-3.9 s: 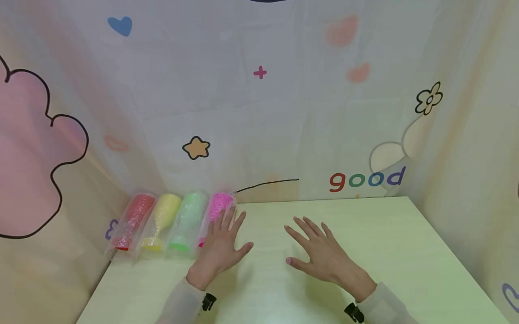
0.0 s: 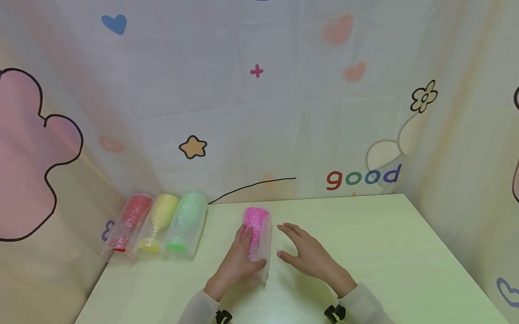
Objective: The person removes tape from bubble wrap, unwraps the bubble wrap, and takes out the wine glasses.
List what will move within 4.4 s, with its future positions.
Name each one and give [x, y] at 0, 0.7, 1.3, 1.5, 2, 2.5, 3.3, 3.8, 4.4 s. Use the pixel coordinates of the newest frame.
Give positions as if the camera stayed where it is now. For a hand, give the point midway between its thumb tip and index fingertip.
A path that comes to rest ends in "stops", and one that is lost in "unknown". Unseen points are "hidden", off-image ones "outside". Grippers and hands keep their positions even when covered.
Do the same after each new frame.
pink wine glass: [255, 238] [271, 248] [284, 250] [287, 251] [288, 250] [289, 251] [291, 252] [292, 251] [295, 252]
clear bubble wrap sheet: [257, 243] [273, 254] [287, 256] [289, 256] [290, 256] [292, 257] [293, 257] stops
left hand: [262, 238] [275, 245] [289, 247] [291, 248] [287, 245] [291, 244] [292, 246] unknown
right hand: [279, 234] [282, 233] [289, 232] [290, 235] [293, 237] [295, 240] [296, 236] [299, 235] [304, 231]

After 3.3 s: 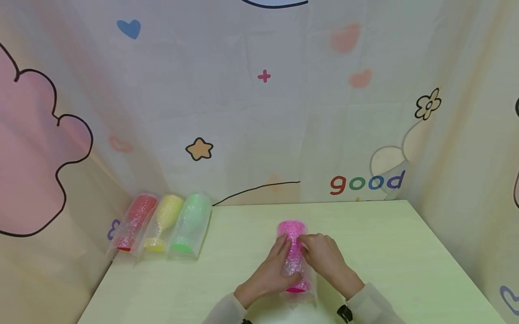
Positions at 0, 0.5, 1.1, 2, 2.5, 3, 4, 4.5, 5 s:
pink wine glass: [294, 255] [295, 254] [299, 256] [304, 257] [305, 258] [307, 259] [305, 259] stops
clear bubble wrap sheet: [297, 260] [298, 260] [300, 260] [307, 262] [310, 263] stops
right hand: [299, 239] [303, 239] [308, 235] [316, 234] [316, 237] [320, 243] stops

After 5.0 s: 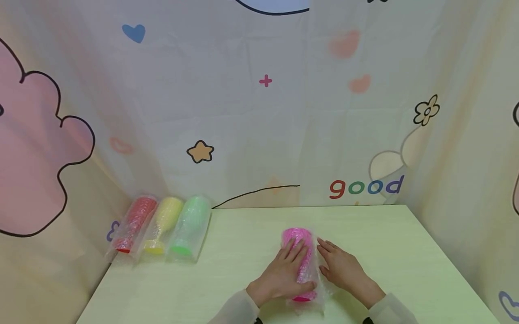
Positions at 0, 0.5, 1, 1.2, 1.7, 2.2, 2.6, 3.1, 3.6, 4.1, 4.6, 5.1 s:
clear bubble wrap sheet: [310, 268] [311, 269] [314, 269] [315, 268] [317, 269] [316, 269] [317, 271] [314, 268] [316, 269] [318, 270] [320, 273] [321, 274]
right hand: [318, 251] [317, 249] [316, 234] [315, 236] [322, 237] [324, 239] [318, 236] [315, 232] [319, 233] [323, 236] [325, 238] [329, 242]

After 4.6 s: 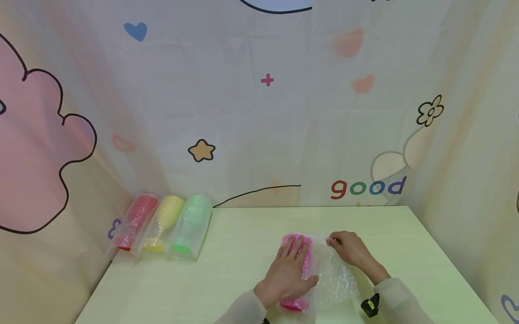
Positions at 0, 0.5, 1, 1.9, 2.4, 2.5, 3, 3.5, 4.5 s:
right hand: [326, 238] [329, 242] [324, 241] [326, 238] [329, 242] [330, 242] [333, 244] [334, 244] [308, 232]

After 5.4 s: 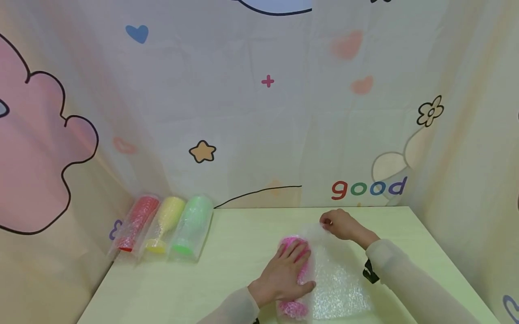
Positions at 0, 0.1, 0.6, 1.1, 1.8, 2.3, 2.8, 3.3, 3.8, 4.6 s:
pink wine glass: [295, 275] [295, 275] [291, 275] [294, 274] [292, 273] [291, 273] [295, 273] [291, 271] [282, 271] [276, 271]
clear bubble wrap sheet: [324, 274] [325, 273] [324, 272] [329, 273] [326, 273] [322, 274] [325, 274] [323, 272] [318, 273] [314, 274]
left hand: [312, 257] [311, 257] [302, 255] [297, 253] [295, 251] [288, 249] [319, 255] [304, 249] [284, 245] [262, 250]
right hand: [320, 222] [324, 222] [334, 226] [343, 227] [318, 260] [326, 267] [328, 267] [330, 266] [331, 267] [336, 269]

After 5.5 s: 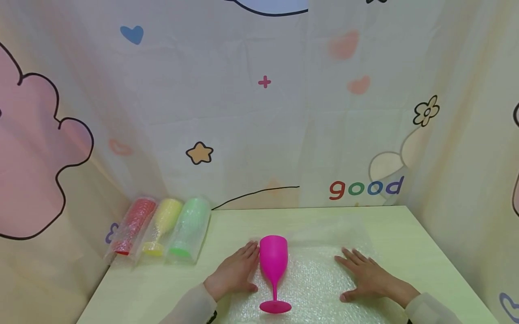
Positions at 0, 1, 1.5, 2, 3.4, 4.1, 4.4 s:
pink wine glass: [274, 272] [270, 268] [271, 275] [273, 277] [273, 275] [268, 249] [262, 235]
left hand: [262, 261] [261, 264] [262, 272] [258, 270] [277, 291] [271, 268] [268, 252]

